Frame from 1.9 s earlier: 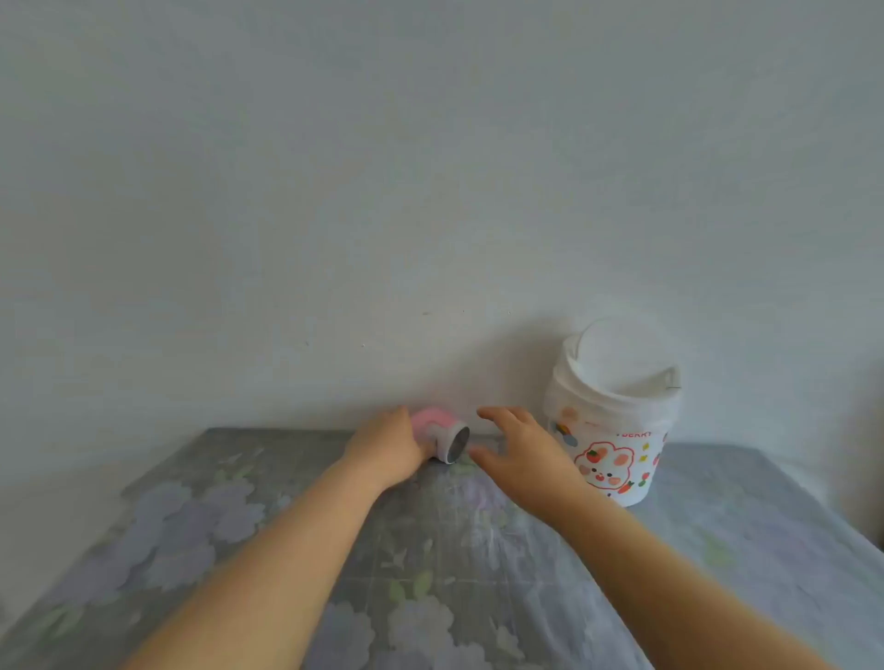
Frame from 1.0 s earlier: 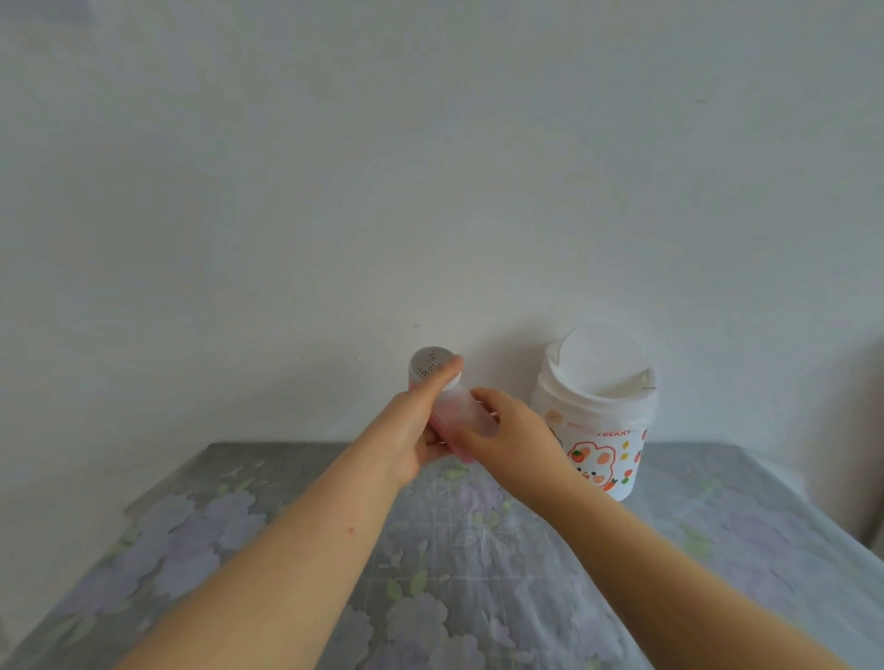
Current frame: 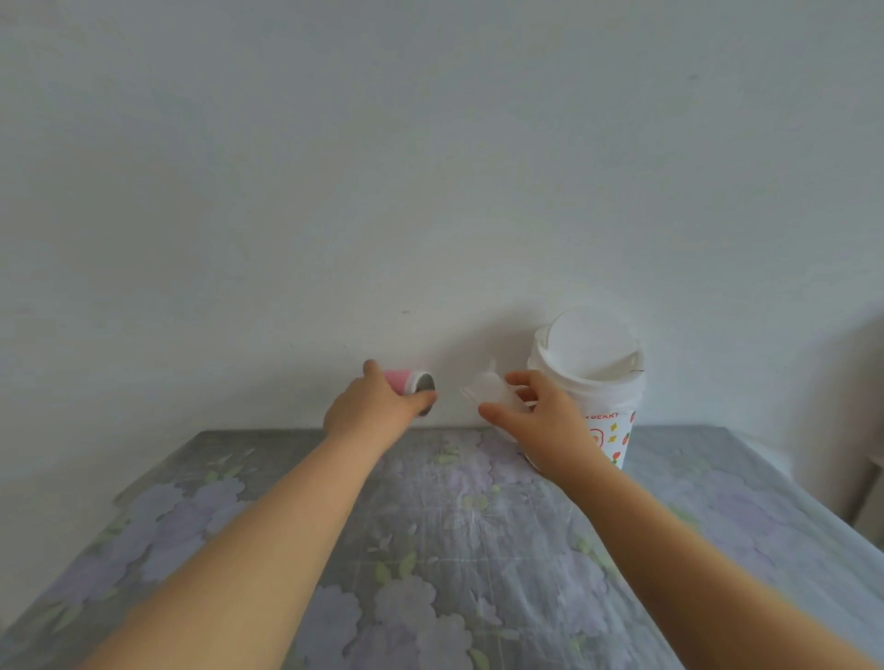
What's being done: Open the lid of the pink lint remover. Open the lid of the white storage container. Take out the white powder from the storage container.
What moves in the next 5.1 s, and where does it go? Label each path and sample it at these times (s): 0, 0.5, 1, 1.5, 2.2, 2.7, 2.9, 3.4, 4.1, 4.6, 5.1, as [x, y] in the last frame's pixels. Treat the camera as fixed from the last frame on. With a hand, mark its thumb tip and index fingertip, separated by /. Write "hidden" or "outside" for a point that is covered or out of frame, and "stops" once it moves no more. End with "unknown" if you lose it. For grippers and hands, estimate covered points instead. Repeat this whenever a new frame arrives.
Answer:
pink lint remover: [402, 385] [406, 431] [394, 441] stops
translucent lint remover cover: [493, 391] [503, 385] [584, 322] [634, 333] [593, 308] [580, 338] [568, 325] [571, 316] [573, 317] [592, 294] [576, 313]
white swing-lid container with rabbit print: [588, 392] [588, 392] [588, 392] [592, 411] [550, 418] [548, 426] [546, 426] [541, 424] stops
left hand: [434, 394]/[383, 382] [425, 459]/[395, 426] [510, 387]/[501, 352] [550, 385]/[566, 370] [538, 389]/[539, 363] [556, 336]/[551, 325] [541, 332]/[543, 331] [512, 351]/[514, 321] [510, 366]/[507, 304] [509, 364]/[509, 305] [513, 365]/[512, 317]
right hand: [480, 402]/[501, 373] [497, 395]/[506, 375] [582, 335]/[596, 323] [635, 337]/[642, 338] [596, 301]/[595, 312] [549, 309]/[577, 331] [578, 319]/[568, 310] [600, 305]/[587, 297] [604, 306]/[579, 280] [619, 293]/[606, 259] [609, 305]/[590, 278]

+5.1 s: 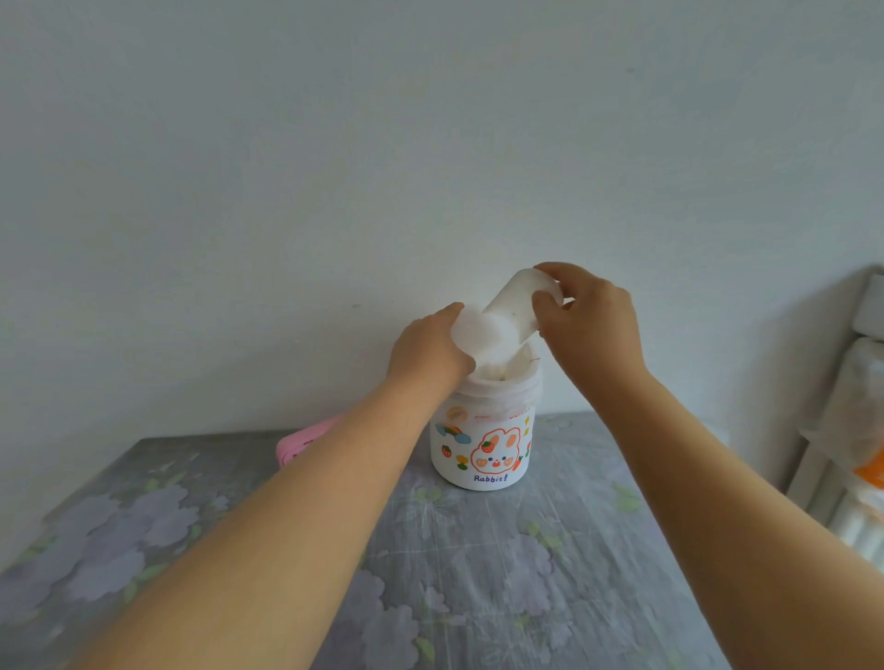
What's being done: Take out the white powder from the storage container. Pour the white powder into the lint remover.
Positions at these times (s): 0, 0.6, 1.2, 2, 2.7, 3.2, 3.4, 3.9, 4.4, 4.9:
translucent lint remover cover: [521, 303] [552, 285] [575, 286] [566, 303] [594, 330] [596, 325] [576, 317] [473, 340] [445, 360] [444, 366]
white swing-lid container with rabbit print: [485, 413] [490, 410] [498, 408] [491, 411] [532, 396] [535, 393] [526, 387] stops
left hand: [463, 357]/[462, 308] [471, 341]/[479, 307] [550, 381]/[511, 357] [463, 334]/[443, 310] [501, 341]/[498, 327] [499, 342]/[485, 328] [489, 315]/[473, 312] [443, 323]/[436, 314] [369, 376]/[361, 363] [337, 435]/[330, 436]
right hand: [551, 295]/[534, 268] [585, 293]/[574, 276] [608, 292]/[596, 279] [599, 310]/[587, 301] [618, 340]/[608, 333] [617, 333]/[612, 329] [602, 323]/[594, 311] [465, 347]/[472, 321] [436, 367]/[450, 351] [433, 375]/[448, 361]

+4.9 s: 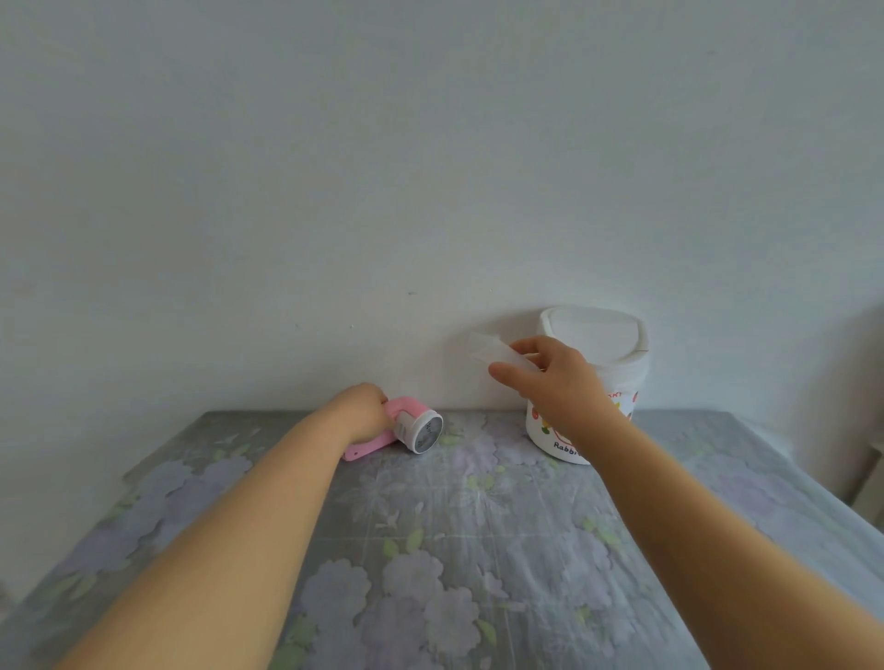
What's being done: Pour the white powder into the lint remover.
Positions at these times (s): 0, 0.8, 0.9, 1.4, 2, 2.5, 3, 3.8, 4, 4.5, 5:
pink lint remover: [395, 423] [482, 352] [484, 347] [499, 345] [496, 347] [501, 348] [498, 341] [505, 350] [514, 351] [510, 360] [463, 379]
translucent lint remover cover: [503, 355] [523, 349] [520, 353] [519, 361] [512, 362] [512, 360] [512, 356] [509, 357] [511, 354] [502, 375] [453, 414]
left hand: [390, 418]/[382, 419] [467, 357]/[477, 348] [468, 354]/[478, 343] [486, 310]/[490, 328] [460, 297]/[484, 328] [463, 293]/[493, 325] [450, 295]/[488, 330] [464, 300]/[498, 332] [469, 302]/[505, 334] [474, 314]/[494, 347] [477, 391]/[454, 381]
right hand: [492, 363]/[505, 350] [512, 360]/[531, 332] [511, 364]/[528, 337] [506, 372]/[518, 346] [505, 371]/[510, 344] [504, 369]/[512, 347] [504, 357]/[511, 336] [498, 354]/[503, 362] [501, 346]/[516, 378] [516, 365]/[504, 354] [494, 403]/[501, 361]

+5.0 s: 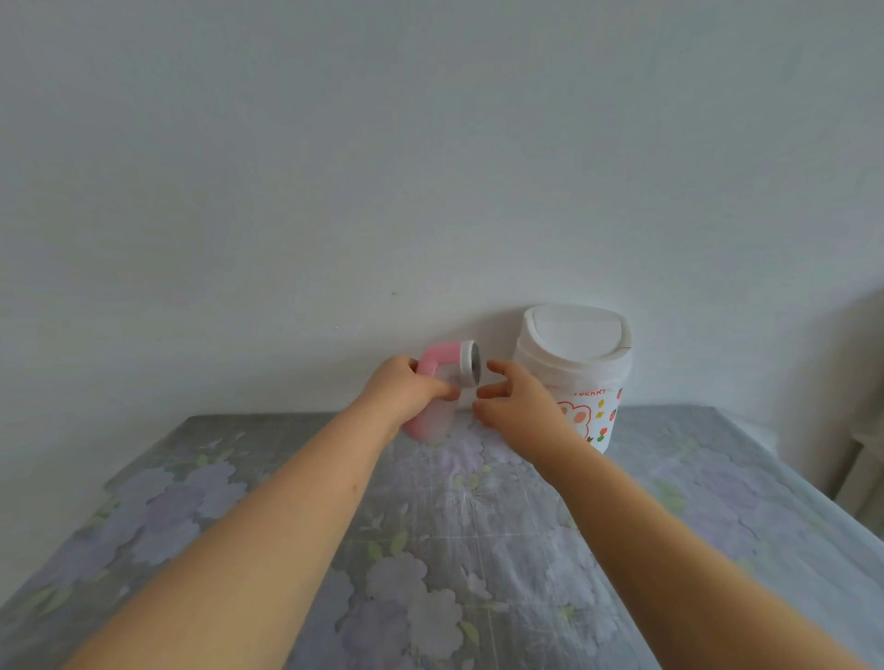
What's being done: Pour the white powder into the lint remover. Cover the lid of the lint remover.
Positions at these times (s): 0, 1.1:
pink lint remover: [437, 380] [422, 399]
left hand: [461, 391]/[439, 381] [422, 409]/[406, 385]
right hand: [478, 403]/[485, 360] [465, 437]/[454, 410]

